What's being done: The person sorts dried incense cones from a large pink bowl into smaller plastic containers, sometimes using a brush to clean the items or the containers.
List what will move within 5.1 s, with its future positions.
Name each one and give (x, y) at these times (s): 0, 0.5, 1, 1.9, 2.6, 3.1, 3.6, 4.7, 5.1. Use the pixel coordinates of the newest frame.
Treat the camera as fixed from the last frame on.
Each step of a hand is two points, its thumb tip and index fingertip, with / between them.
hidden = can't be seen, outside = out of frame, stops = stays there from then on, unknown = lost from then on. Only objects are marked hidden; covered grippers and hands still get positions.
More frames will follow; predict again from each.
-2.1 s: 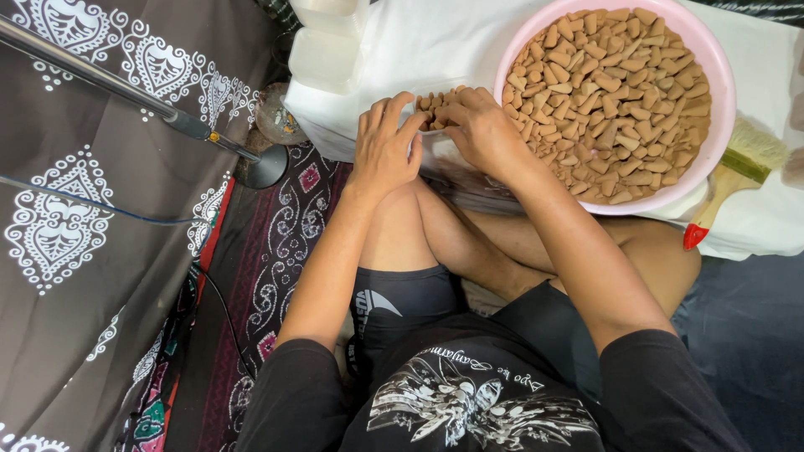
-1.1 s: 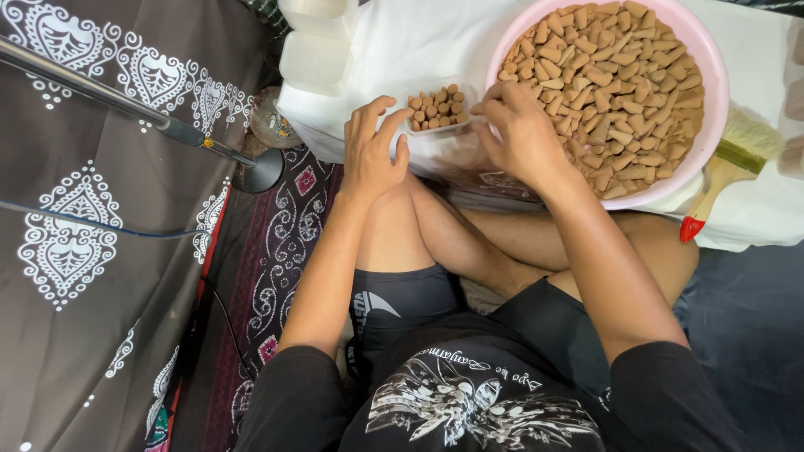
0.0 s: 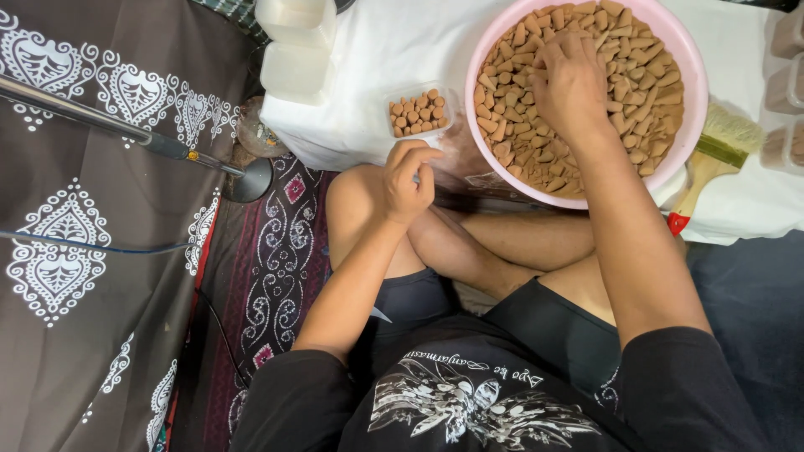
small clear plastic container of incense cones: (420, 113) (420, 113) (408, 119) (406, 121) (415, 118) (417, 117) (419, 119) (405, 125) (400, 128)
brown incense cone: hidden (485, 111) (416, 126) hidden hidden hidden hidden hidden hidden
left hand: (420, 160)/(439, 155) (379, 137)/(363, 108) (392, 151)/(370, 102) (391, 157)/(371, 102) (394, 155)/(368, 108) (405, 157)/(375, 104) (406, 154)/(379, 104) (402, 156)/(380, 116) (400, 156)/(375, 113)
right hand: (536, 73)/(543, 63) (468, 111)/(472, 111) (418, 130)/(415, 120) (410, 124)/(394, 129) (585, 85)/(578, 68) (515, 111)/(497, 95) (505, 87)/(489, 78) (405, 105)/(387, 99) (403, 110)/(391, 102)

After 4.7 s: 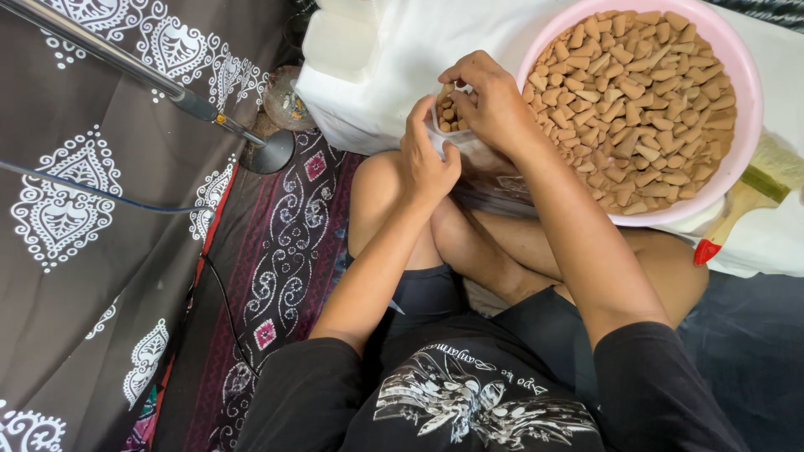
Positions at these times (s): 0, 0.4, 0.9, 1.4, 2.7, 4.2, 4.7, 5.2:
right hand: (459, 91)/(441, 82) (454, 96)/(443, 86) (475, 96)/(452, 95) (483, 100)/(454, 96) (439, 95)/(442, 100) (465, 109)/(465, 93) (451, 114)/(441, 104) (667, 55)/(683, 46)

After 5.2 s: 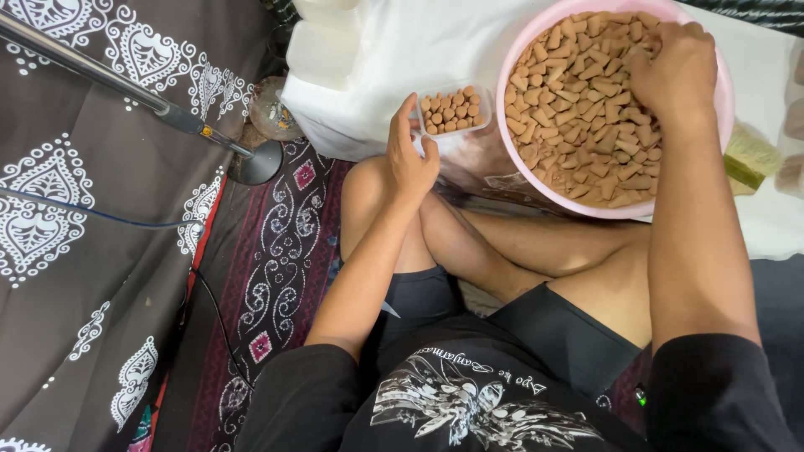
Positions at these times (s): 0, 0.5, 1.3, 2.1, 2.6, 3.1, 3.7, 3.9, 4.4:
small clear plastic container of incense cones: (452, 110) (452, 112) (435, 122) (441, 115) (448, 114) (453, 112) stops
brown incense cone: hidden (614, 50) (425, 110) hidden hidden hidden hidden hidden hidden
left hand: (421, 141)/(413, 98) (422, 142)/(413, 97) (420, 141)/(412, 98) (420, 147)/(428, 115) (420, 147)/(432, 121) (428, 148)/(440, 113) (411, 134)/(410, 105) (361, 91)/(353, 70) (358, 69)/(324, 59)
right hand: (643, 51)/(657, 41) (604, 47)/(607, 40) (434, 102)/(425, 100) (469, 110)/(440, 117) (475, 100)/(457, 102) (600, 110)/(586, 105) (649, 150)/(635, 138) stops

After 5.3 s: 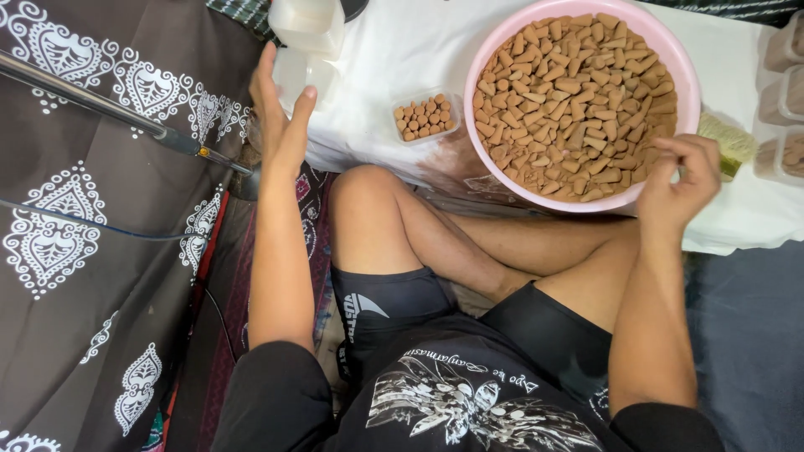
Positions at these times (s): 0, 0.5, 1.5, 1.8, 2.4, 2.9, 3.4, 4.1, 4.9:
clear plastic lid: (301, 80) (475, 164) (559, 242) (537, 249) (513, 252) (506, 244) (508, 236) (538, 240) (537, 237)
wooden paintbrush with red tip: (727, 153) (709, 173) (648, 307) (606, 308) (590, 308) (583, 293) (632, 283) (577, 319) (590, 265)
left hand: (309, 93)/(270, 48) (436, 162)/(481, 119) (534, 250)/(573, 217) (510, 237)/(570, 206) (489, 229)/(536, 230) (486, 225)/(538, 192) (507, 243)/(522, 186) (479, 210)/(547, 235) (538, 217)/(539, 192)
right hand: (671, 151)/(656, 143) (699, 230)/(684, 199) (604, 254)/(622, 237) (573, 262)/(575, 240) (554, 263)/(554, 243) (555, 253)/(560, 230) (579, 237)/(599, 213) (520, 277)/(532, 252) (560, 235)/(563, 204)

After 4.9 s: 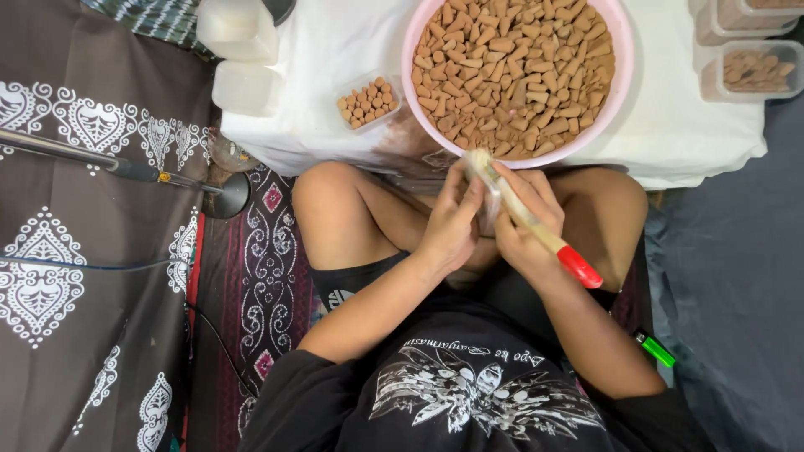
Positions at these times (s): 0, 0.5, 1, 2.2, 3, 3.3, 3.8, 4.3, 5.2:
small clear plastic container of incense cones: (369, 103) (369, 103) (369, 103) (369, 103) (369, 103) (369, 103) (369, 103) (361, 108) (354, 112)
clear plastic lid: (486, 201) (472, 164) (476, 220) (460, 179) (320, 122) (341, 106) (357, 101) (358, 104) (352, 108)
wooden paintbrush with red tip: (528, 217) (537, 238) (546, 217) (560, 162) (634, 118) (646, 111) stops
left hand: (481, 181)/(482, 157) (452, 171)/(474, 142) (457, 171)/(501, 150) (446, 174)/(461, 141) (297, 132)/(288, 125) (324, 124)/(314, 129) (343, 121)/(332, 114) (339, 112)/(326, 95) (336, 124)/(328, 89)
right hand: (501, 194)/(494, 162) (487, 209)/(498, 182) (494, 185)/(501, 153) (558, 124)/(563, 96) (656, 127)/(639, 71) (526, 96)/(505, 68) (382, 73)/(360, 58) (381, 73)/(368, 63) (358, 112)/(356, 70)

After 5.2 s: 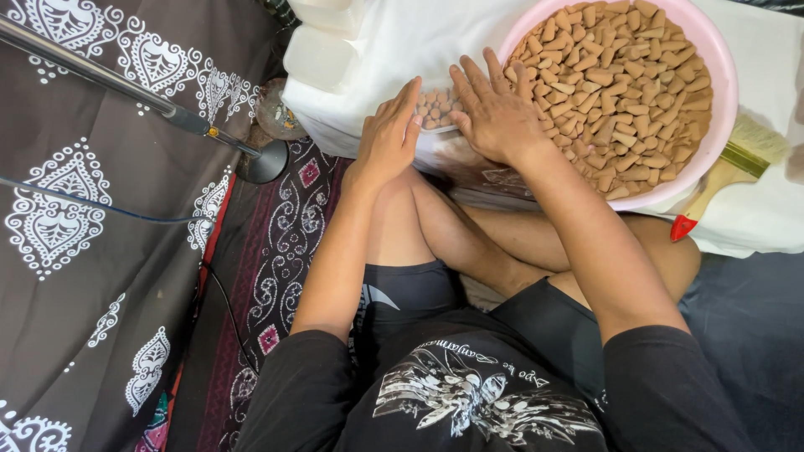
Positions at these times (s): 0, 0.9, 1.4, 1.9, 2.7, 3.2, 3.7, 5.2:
small clear plastic container of incense cones: (438, 109) (499, 216) (531, 255) (544, 249) (548, 250) (580, 250) (598, 261) (570, 256)
clear plastic lid: (438, 105) (496, 221) (533, 261) (548, 249) (551, 249) (584, 249) (604, 261) (573, 260)
left hand: (417, 118)/(418, 80) (478, 206)/(486, 184) (509, 236)/(526, 225) (540, 261)/(539, 206) (533, 232)/(548, 210) (580, 281)/(565, 208) (582, 294)/(589, 219) (582, 249)/(566, 224)
right hand: (447, 112)/(452, 66) (513, 240)/(535, 158) (583, 231)/(540, 217) (593, 230)/(562, 211) (600, 244)/(575, 221) (569, 277)/(598, 240) (620, 302)/(665, 223) (566, 261)/(605, 235)

